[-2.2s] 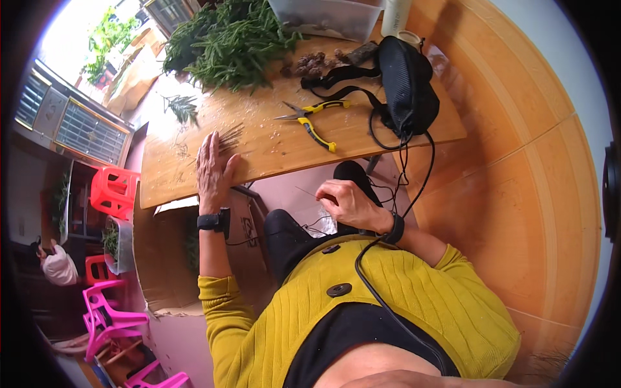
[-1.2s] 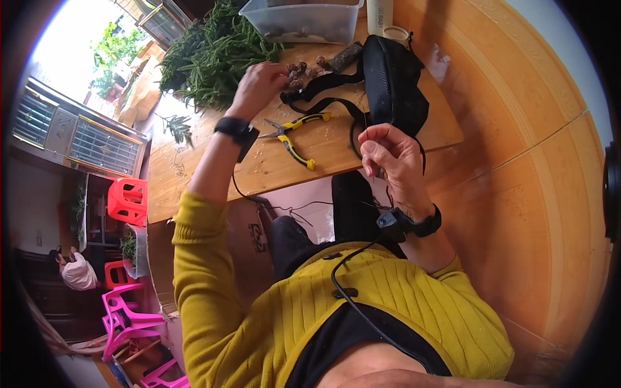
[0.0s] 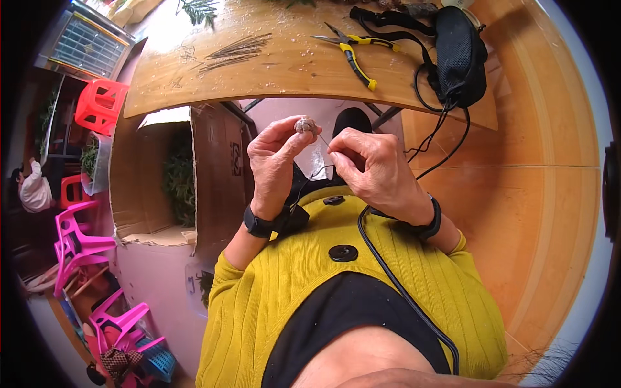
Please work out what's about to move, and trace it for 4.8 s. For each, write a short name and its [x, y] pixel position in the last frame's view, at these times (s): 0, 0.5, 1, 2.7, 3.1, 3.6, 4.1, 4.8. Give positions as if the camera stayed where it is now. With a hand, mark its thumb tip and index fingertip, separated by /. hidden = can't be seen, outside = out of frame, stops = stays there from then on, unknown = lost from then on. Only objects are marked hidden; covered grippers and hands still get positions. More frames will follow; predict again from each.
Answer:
small pine cone: [306, 126] [325, 130] [324, 132] [330, 133] [329, 132] [329, 133] [327, 135] [322, 130]
thin piece of wire: [322, 139] [337, 142] [335, 144] [339, 138] [325, 122] [321, 118] stops
left hand: [304, 136]/[305, 118] [324, 141]/[320, 119] [326, 143]/[315, 128] [329, 147]/[324, 124] [328, 144]/[325, 124] [328, 145]/[325, 125] [325, 142]/[324, 121] [318, 135]/[321, 117]
right hand: [336, 153]/[336, 151] [349, 154]/[349, 152] [347, 155]/[347, 152] [347, 143]/[351, 137] [343, 144]/[347, 139] [340, 147]/[345, 145] [337, 151]/[337, 150] [334, 145]/[337, 134]

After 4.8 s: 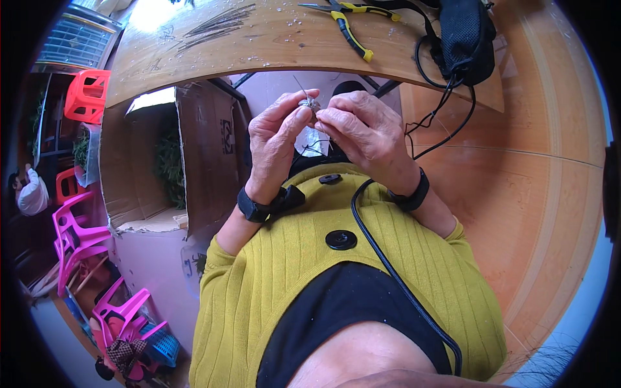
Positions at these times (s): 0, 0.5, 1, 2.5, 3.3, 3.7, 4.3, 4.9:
small pine cone: [310, 106] [317, 121] [318, 123] hidden [291, 104] [278, 106] [290, 108] [289, 113]
thin piece of wire: [304, 90] [326, 123] [326, 132] hidden [295, 86] [281, 88] [293, 89] [299, 96]
yellow and black needle-nose pliers: [345, 16] [345, 16] [345, 16] [345, 16] [344, 14] [345, 30] [348, 122] [345, 135]
left hand: [305, 112]/[309, 91] [318, 124]/[324, 107] [321, 126]/[329, 114] [318, 127]/[323, 112] [291, 109]/[296, 99] [279, 109]/[285, 98] [288, 113]/[296, 100] [290, 117]/[297, 106]
right hand: [324, 123]/[326, 111] [325, 116]/[329, 114] [330, 121]/[334, 119] [329, 114]/[328, 108] [350, 25]/outside [364, 53]/[345, 16] [363, 142]/[343, 98] [355, 152]/[343, 111]

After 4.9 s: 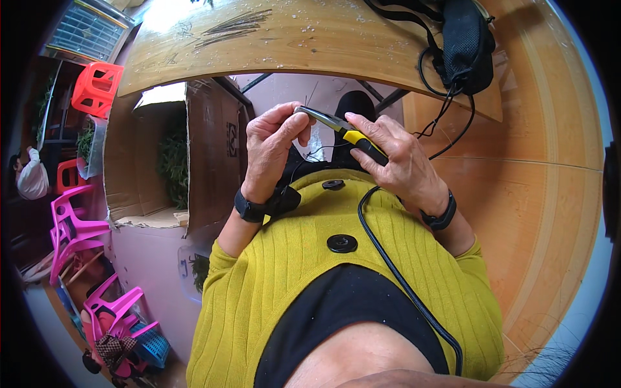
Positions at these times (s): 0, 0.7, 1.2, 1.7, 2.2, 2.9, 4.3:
small pine cone: [300, 113] [299, 106] [303, 103] [300, 110] [304, 111] [303, 110] [296, 101]
thin piece of wire: [310, 97] [309, 99] [311, 96] [310, 101] [313, 103] [311, 104] [300, 79]
yellow and black needle-nose pliers: [351, 135] [349, 132] [351, 132] [350, 135] [351, 136] [351, 137] [364, 31]
left hand: [301, 116]/[307, 106] [309, 115]/[301, 98] [302, 112]/[296, 91] [302, 106]/[299, 95] [306, 113]/[304, 101] [307, 116]/[303, 101] [292, 104]/[293, 90]
right hand: [360, 153]/[350, 113] [351, 152]/[347, 121] [352, 152]/[346, 124] [353, 153]/[348, 123] [355, 154]/[351, 121] [356, 157]/[351, 126] [346, 56]/[353, 32]

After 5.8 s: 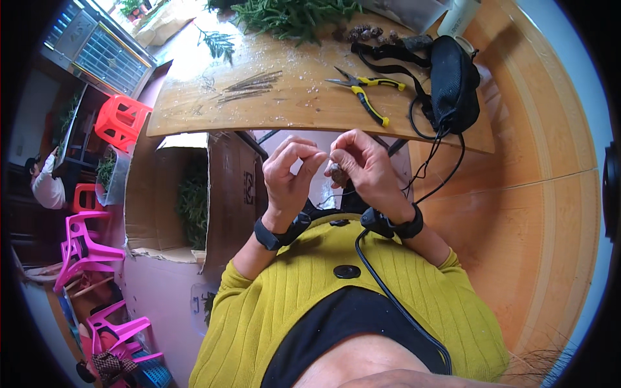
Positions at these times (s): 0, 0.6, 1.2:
small pine cone: [339, 176] [339, 117] [343, 115]
thin piece of wire: [329, 158] [332, 117] [335, 85]
left hand: [322, 154]/[314, 152] [288, 80]/[292, 74] [281, 35]/[279, 32]
right hand: [333, 151]/[333, 150] [335, 99]/[337, 100] [339, 97]/[341, 99]

